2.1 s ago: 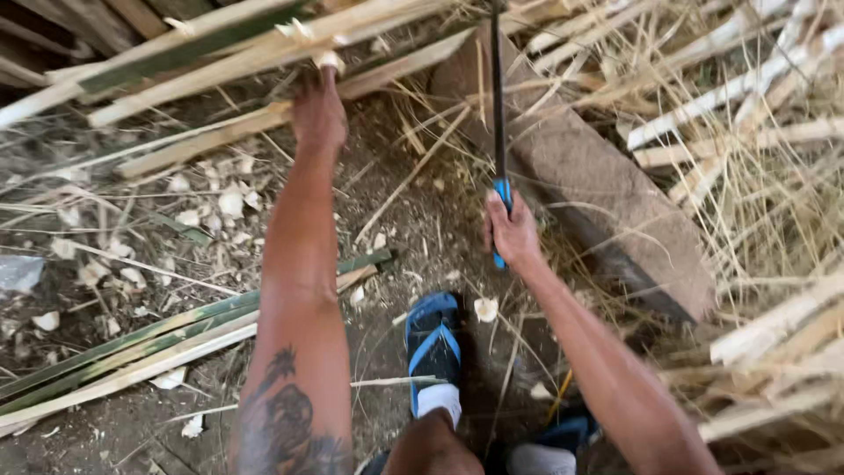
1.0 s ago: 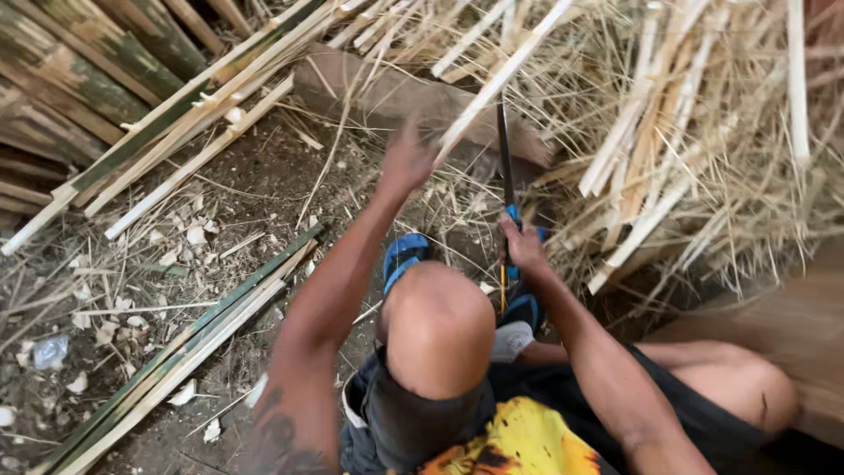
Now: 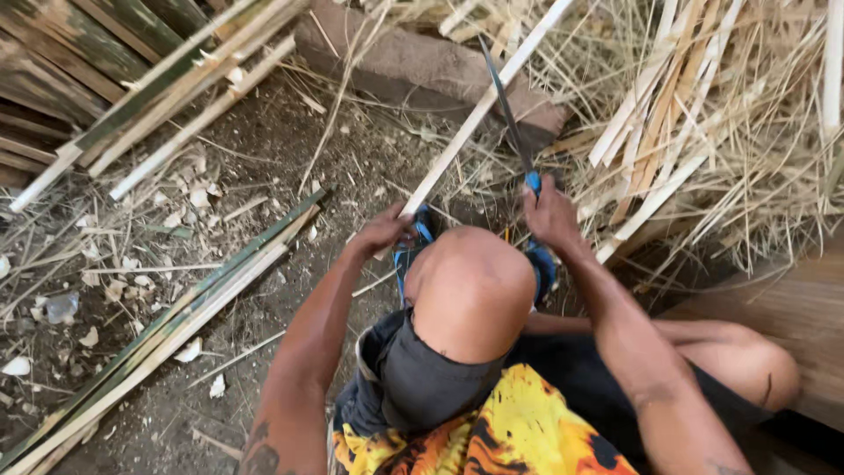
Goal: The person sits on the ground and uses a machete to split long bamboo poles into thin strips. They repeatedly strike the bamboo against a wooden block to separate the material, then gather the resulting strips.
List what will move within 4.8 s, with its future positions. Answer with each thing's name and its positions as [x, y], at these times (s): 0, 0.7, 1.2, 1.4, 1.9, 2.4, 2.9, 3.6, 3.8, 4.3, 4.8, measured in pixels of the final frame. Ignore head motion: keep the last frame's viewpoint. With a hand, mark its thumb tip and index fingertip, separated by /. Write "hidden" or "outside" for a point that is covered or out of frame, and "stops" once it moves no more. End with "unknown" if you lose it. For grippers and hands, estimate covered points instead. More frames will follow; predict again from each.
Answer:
machete with blue handle: [510, 125] [456, 133] [466, 105] [428, 154] [449, 106] [460, 124] [466, 107] [485, 125] [397, 198] [459, 134] [381, 183]
long bamboo slat with green skin: [481, 108] [473, 115] [451, 121] [464, 119] [432, 124] [444, 123] [433, 137] [400, 182] [390, 187] [379, 202] [363, 221]
left hand: [410, 208]/[411, 213] [398, 207]/[400, 230] [390, 223]/[391, 237] [385, 222]/[387, 242] [367, 243]/[368, 241] [368, 242]/[360, 251] [371, 238]/[352, 231] [382, 220]/[361, 205] [381, 215]/[370, 213] [382, 218]/[361, 212] [365, 235]/[355, 241]
right hand: [523, 182]/[536, 181] [488, 180]/[506, 180] [499, 174]/[517, 172] [484, 196]/[506, 191] [488, 183]/[504, 178] [483, 164]/[504, 161] [496, 155]/[516, 155] [481, 165]/[509, 147] [470, 202]/[473, 188] [475, 177]/[485, 159] [473, 194]/[478, 185]

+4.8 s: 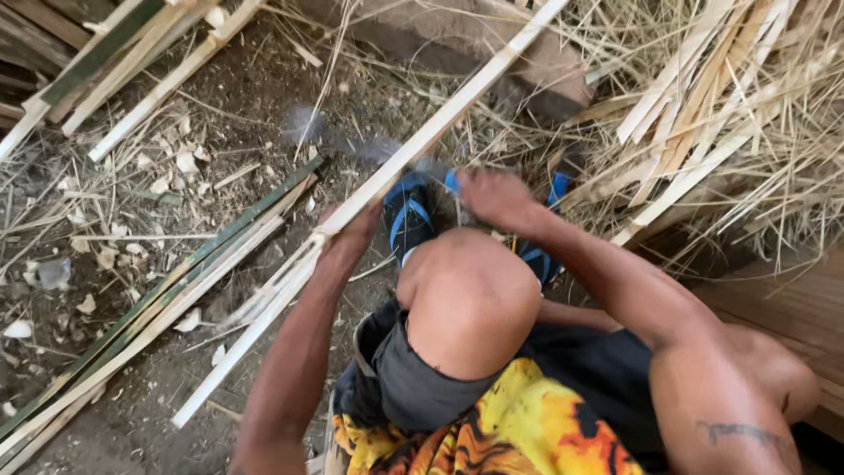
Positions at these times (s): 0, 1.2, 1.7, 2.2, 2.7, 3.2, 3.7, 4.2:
machete with blue handle: [389, 154] [496, 68] [525, 55] [514, 73] [469, 85] [440, 160] [539, 75] [477, 115]
long bamboo slat with green skin: [369, 193] [344, 216] [337, 237] [364, 221] [371, 220] [360, 234] [374, 211] [375, 215]
left hand: [371, 208]/[360, 214] [404, 186]/[383, 149] [356, 246]/[336, 236] [409, 200]/[379, 185] [383, 219]/[369, 216] [367, 241]/[354, 230] [431, 191]/[403, 141] [401, 210]/[380, 203]
right hand: [486, 170]/[493, 159] [519, 131]/[539, 104] [534, 119]/[558, 104] [528, 126]/[550, 115] [518, 152]/[533, 144] [532, 150]/[541, 149] [554, 133]/[571, 126] [535, 139]/[552, 134]

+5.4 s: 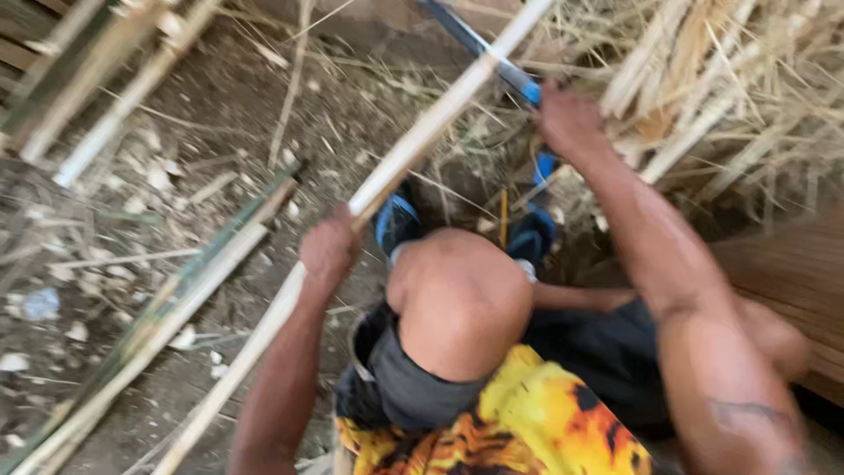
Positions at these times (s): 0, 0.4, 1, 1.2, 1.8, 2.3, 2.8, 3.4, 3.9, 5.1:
machete with blue handle: [491, 58] [518, 54] [513, 65] [395, 133] [498, 63] [485, 48] [496, 65] [509, 63] [431, 80] [539, 48]
long bamboo slat with green skin: [346, 227] [340, 242] [360, 211] [355, 218] [355, 216] [344, 223] [354, 231] [350, 218] [357, 214] [353, 225]
left hand: [358, 221]/[339, 209] [343, 272]/[313, 259] [423, 170]/[399, 148] [390, 191]/[377, 179] [406, 189]/[383, 171] [359, 227]/[341, 218] [365, 236]/[347, 226] [406, 200]/[374, 165] [403, 179]/[385, 172] [358, 228]/[337, 221]
right hand: [519, 122]/[539, 101] [557, 104]/[575, 85] [529, 123]/[550, 109] [489, 158]/[502, 143] [524, 122]/[538, 116] [530, 126]/[543, 111] [520, 130]/[532, 113] [538, 123]/[549, 114] [510, 135]/[522, 116] [573, 94]/[578, 79]

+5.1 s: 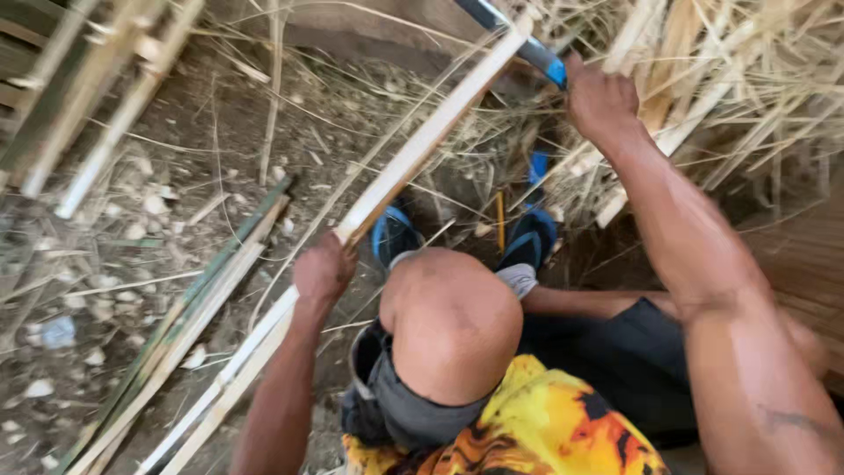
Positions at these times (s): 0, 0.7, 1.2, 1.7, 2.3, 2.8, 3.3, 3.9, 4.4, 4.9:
machete with blue handle: [521, 42] [528, 57] [553, 85] [545, 102] [593, 103] [518, 99] [607, 104] [589, 86] [502, 98] [507, 89]
long bamboo slat with green skin: [343, 237] [350, 247] [330, 231] [325, 204] [339, 177] stops
thin pale bamboo strip: hidden hidden hidden [326, 209] [359, 200] [330, 209] [332, 157] [368, 174] [305, 239] [266, 263]
left hand: [351, 238]/[329, 232] [364, 233]/[347, 226] [365, 204]/[337, 199] [408, 116]/[395, 92] [411, 155]/[408, 149] [395, 166]/[391, 162] [388, 120]/[376, 90] [447, 97]/[441, 98] [376, 173]/[381, 151] [384, 220]/[385, 187]
right hand: [560, 87]/[564, 71] [564, 123]/[565, 107] [545, 143]/[550, 136] [516, 182]/[519, 179] [544, 180]/[542, 182] [512, 168]/[516, 172] [542, 159]/[535, 173] [548, 168]/[544, 163] [505, 160]/[505, 167] [504, 162]/[502, 178]

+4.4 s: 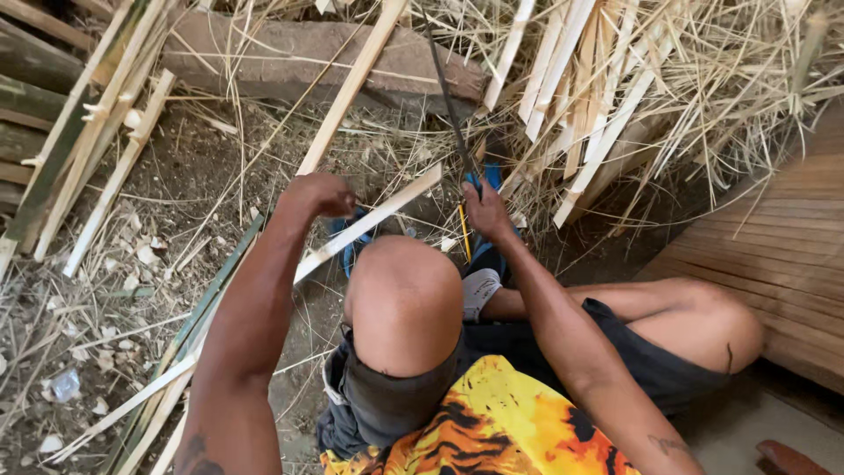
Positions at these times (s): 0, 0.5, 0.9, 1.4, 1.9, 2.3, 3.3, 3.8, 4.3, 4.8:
machete with blue handle: [455, 125] [457, 117] [500, 92] [521, 119] [481, 125] [458, 169] [428, 100] [350, 180] [439, 88] [376, 177]
long bamboo slat with green skin: [303, 178] [303, 178] [303, 178] [303, 178] [303, 178] [303, 178] [284, 251] [300, 269] [295, 265] [319, 264]
thin pale bamboo strip: [283, 280] [250, 307] [352, 202] [350, 166] [373, 160] [518, 33] [494, 62] stops
left hand: [342, 210]/[348, 189] [361, 253]/[360, 221] [421, 132]/[419, 116] [374, 158]/[371, 146] [413, 131]/[407, 130] [480, 106]/[506, 87] [321, 223]/[314, 223] [354, 204]/[355, 210] [329, 229]/[331, 233] [356, 222]/[352, 216]
right hand: [466, 182]/[470, 188] [465, 185]/[467, 200] [491, 174]/[484, 191] [503, 177]/[489, 192] [482, 174]/[487, 179] [454, 184]/[458, 190] [460, 158]/[471, 158] [413, 198]/[438, 186] [480, 140]/[503, 148] [439, 215]/[455, 204]

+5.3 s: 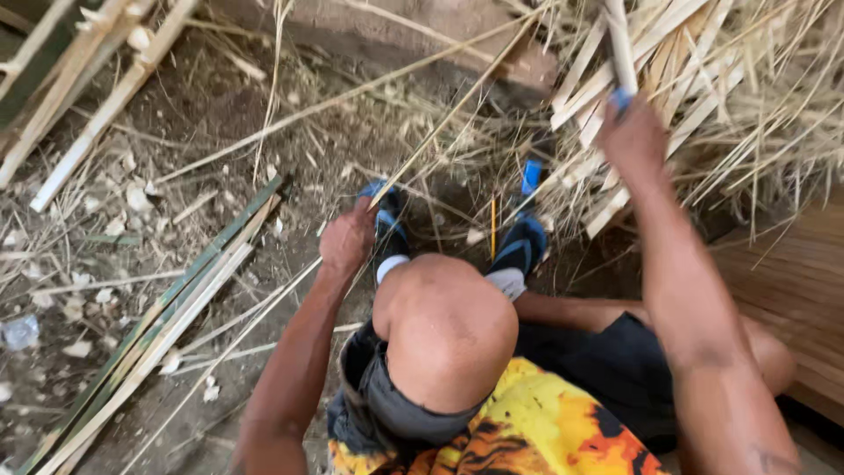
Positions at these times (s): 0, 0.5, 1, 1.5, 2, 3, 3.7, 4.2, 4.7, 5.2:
machete with blue handle: [617, 59] [604, 55] [571, 46] [461, 96] [456, 107] [427, 43] [431, 23] [402, 81] [488, 37] [547, 55]
long bamboo slat with green skin: [343, 237] [331, 236] [311, 248] [310, 265] [283, 302] [162, 349] outside outside [287, 134] [448, 57]
left hand: [373, 208]/[366, 201] [370, 203]/[364, 189] [372, 202]/[361, 184] [363, 201]/[359, 194] [372, 201]/[367, 203] [300, 193]/[311, 188] [286, 183]/[256, 162] [190, 83]/[200, 72] [316, 57]/[305, 49] [413, 112]/[396, 100]
right hand: [588, 114]/[596, 137] [587, 104]/[594, 114] [569, 109]/[588, 106] [499, 171]/[517, 172] [515, 191]/[517, 195] [473, 118]/[488, 92] [472, 100]/[479, 67] [449, 162]/[454, 143] [501, 135]/[516, 117] [529, 138]/[543, 129]

